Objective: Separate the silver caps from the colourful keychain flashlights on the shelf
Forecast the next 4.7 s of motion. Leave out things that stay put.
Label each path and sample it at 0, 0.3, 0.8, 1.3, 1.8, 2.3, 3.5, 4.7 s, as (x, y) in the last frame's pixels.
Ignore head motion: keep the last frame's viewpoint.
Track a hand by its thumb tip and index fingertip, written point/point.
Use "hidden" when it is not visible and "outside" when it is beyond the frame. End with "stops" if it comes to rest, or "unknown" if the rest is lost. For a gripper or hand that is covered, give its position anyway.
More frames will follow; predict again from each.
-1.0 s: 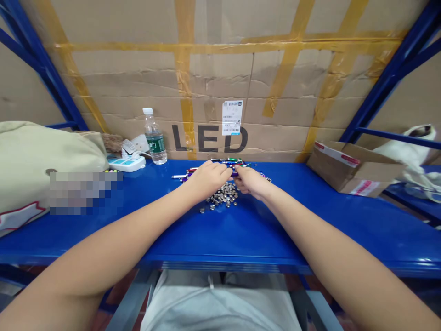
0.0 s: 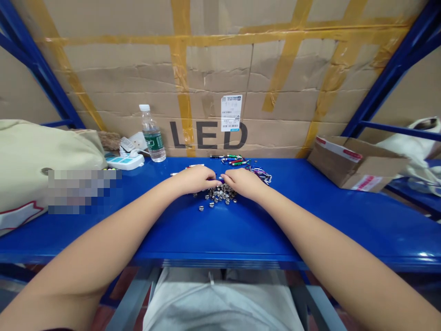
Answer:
purple keychain flashlight: (216, 181) (213, 180) (208, 175) hidden hidden hidden hidden hidden
black carabiner clip: hidden hidden hidden hidden hidden hidden (231, 169) (235, 161)
silver flashlight cap: (222, 177) (222, 178) (221, 178) (213, 185) hidden hidden hidden hidden
left hand: (221, 183)/(209, 187) (215, 183)/(211, 180) (207, 172)/(212, 173) (203, 172)/(207, 172) (199, 176)/(202, 172) (214, 158)/(214, 159) (221, 159)/(219, 170) (224, 158)/(225, 170)
right hand: (223, 175)/(226, 185) (224, 175)/(228, 185) (221, 177)/(224, 181) (215, 186)/(214, 188) (207, 196)/(208, 197) (242, 156)/(240, 159) (230, 166)/(225, 167) (233, 164)/(229, 156)

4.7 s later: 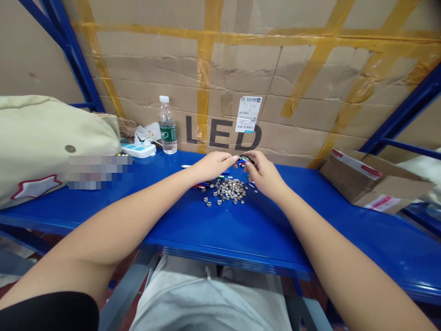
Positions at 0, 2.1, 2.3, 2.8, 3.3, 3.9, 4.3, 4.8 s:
black keychain flashlight: (240, 160) (236, 163) (236, 163) (238, 168) (232, 169) (241, 173) (236, 169) (236, 165)
black carabiner clip: (248, 161) hidden (247, 163) (261, 151) (257, 172) hidden hidden hidden
left hand: (238, 157)/(236, 169) (237, 163)/(228, 168) (238, 167)/(228, 167) (242, 171)/(231, 168) (234, 172)/(227, 170) (242, 176)/(233, 174) (244, 174)/(239, 173) (244, 168)/(241, 174)

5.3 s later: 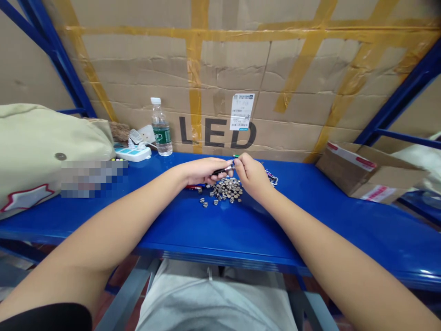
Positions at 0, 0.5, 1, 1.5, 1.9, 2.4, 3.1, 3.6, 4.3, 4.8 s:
black keychain flashlight: (222, 171) (209, 171) (223, 180) (206, 168) (206, 169) hidden hidden hidden hidden hidden
green keychain flashlight: hidden hidden hidden (244, 164) (244, 164) (248, 161) (251, 158) (251, 155) (233, 159) (225, 167)
green carabiner clip: hidden hidden hidden hidden hidden hidden hidden (251, 158) (237, 161) (237, 166)
silver flashlight cap: (232, 166) (223, 180) (235, 167) (221, 180) (211, 192) hidden hidden hidden hidden hidden
left hand: (235, 163)/(231, 174) (214, 173)/(209, 175) (227, 186)/(227, 184) (210, 170)/(211, 170) (208, 174)/(211, 172) (222, 159)/(222, 159) (241, 160)/(239, 159) (241, 155)/(238, 156) (236, 171)/(236, 162) (230, 167)/(233, 167)
right hand: (234, 160)/(240, 168) (222, 179)/(229, 184) (234, 166)/(242, 174) (220, 178)/(227, 183) (210, 190)/(217, 192) (247, 153)/(248, 163) (266, 147)/(264, 156) (247, 160)/(244, 160) (238, 159)/(237, 165) (233, 170)/(235, 174)

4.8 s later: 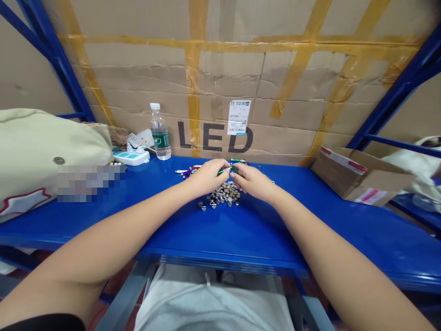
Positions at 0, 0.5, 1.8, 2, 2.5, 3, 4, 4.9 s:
green keychain flashlight: (223, 171) (227, 173) (224, 174) (222, 173) (229, 166) (233, 164) (231, 169) (216, 175)
silver flashlight cap: hidden hidden hidden (230, 173) (239, 169) (243, 165) (238, 167) (236, 173)
left hand: (227, 171)/(230, 171) (230, 176)/(231, 174) (227, 177)/(230, 173) (227, 176)/(229, 172) (190, 154)/(179, 154) (164, 145)/(148, 144) (231, 171)/(231, 175) (215, 175)/(222, 172)
right hand: (230, 174)/(233, 178) (236, 179)/(241, 188) (257, 164)/(261, 171) (243, 164)/(243, 176) (238, 163)/(242, 174) (244, 160)/(245, 170) (235, 161)/(241, 172) (234, 171)/(241, 182)

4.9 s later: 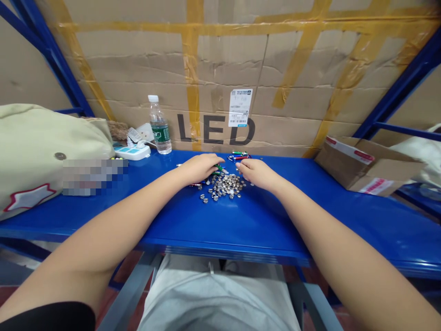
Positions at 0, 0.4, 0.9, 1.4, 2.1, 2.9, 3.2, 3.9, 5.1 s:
green keychain flashlight: (218, 167) (202, 163) (202, 164) (202, 164) hidden hidden hidden hidden hidden
red keychain flashlight: (241, 158) (241, 158) (241, 158) (241, 158) (252, 148) (227, 157) stops
red carabiner clip: hidden (231, 158) (231, 158) (231, 158) (258, 152) (237, 160) stops
silver flashlight cap: (238, 165) (223, 178) (213, 187) hidden hidden hidden hidden hidden hidden
left hand: (216, 168)/(223, 165) (199, 162)/(205, 161) (197, 162)/(202, 161) (207, 155)/(209, 156) (247, 152)/(246, 152) (232, 155)/(227, 165) (231, 155)/(227, 164) (230, 153)/(225, 161) (230, 157)/(222, 166)
right hand: (236, 164)/(243, 174) (225, 179)/(227, 183) (220, 188)/(217, 189) (249, 153)/(244, 150) (264, 150)/(262, 142) (234, 162)/(234, 167) (234, 168)/(237, 169) (237, 165)/(237, 170) (237, 164)/(242, 172)

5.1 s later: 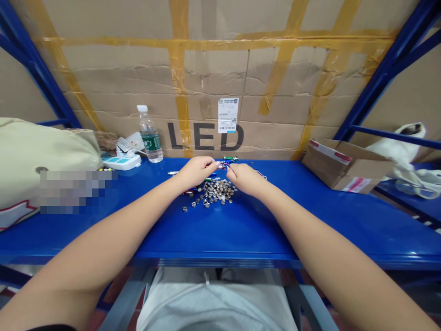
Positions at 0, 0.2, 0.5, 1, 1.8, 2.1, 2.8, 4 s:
red carabiner clip: (229, 167) (228, 164) (229, 160) (232, 158) (256, 166) hidden hidden hidden
silver flashlight cap: (220, 165) (222, 164) (224, 162) (227, 161) (229, 168) (229, 171) (225, 167) (232, 161)
left hand: (220, 163)/(213, 173) (223, 168)/(218, 170) (224, 166)/(221, 166) (224, 162)/(220, 166) (222, 171)/(221, 172) (223, 174)/(225, 169) (223, 166)/(217, 172) (221, 161)/(210, 178)
right hand: (228, 170)/(232, 178) (227, 166)/(231, 175) (228, 158)/(235, 170) (228, 164)/(233, 169) (254, 163)/(257, 170) (230, 162)/(234, 177) (226, 162)/(229, 175) (231, 157)/(236, 168)

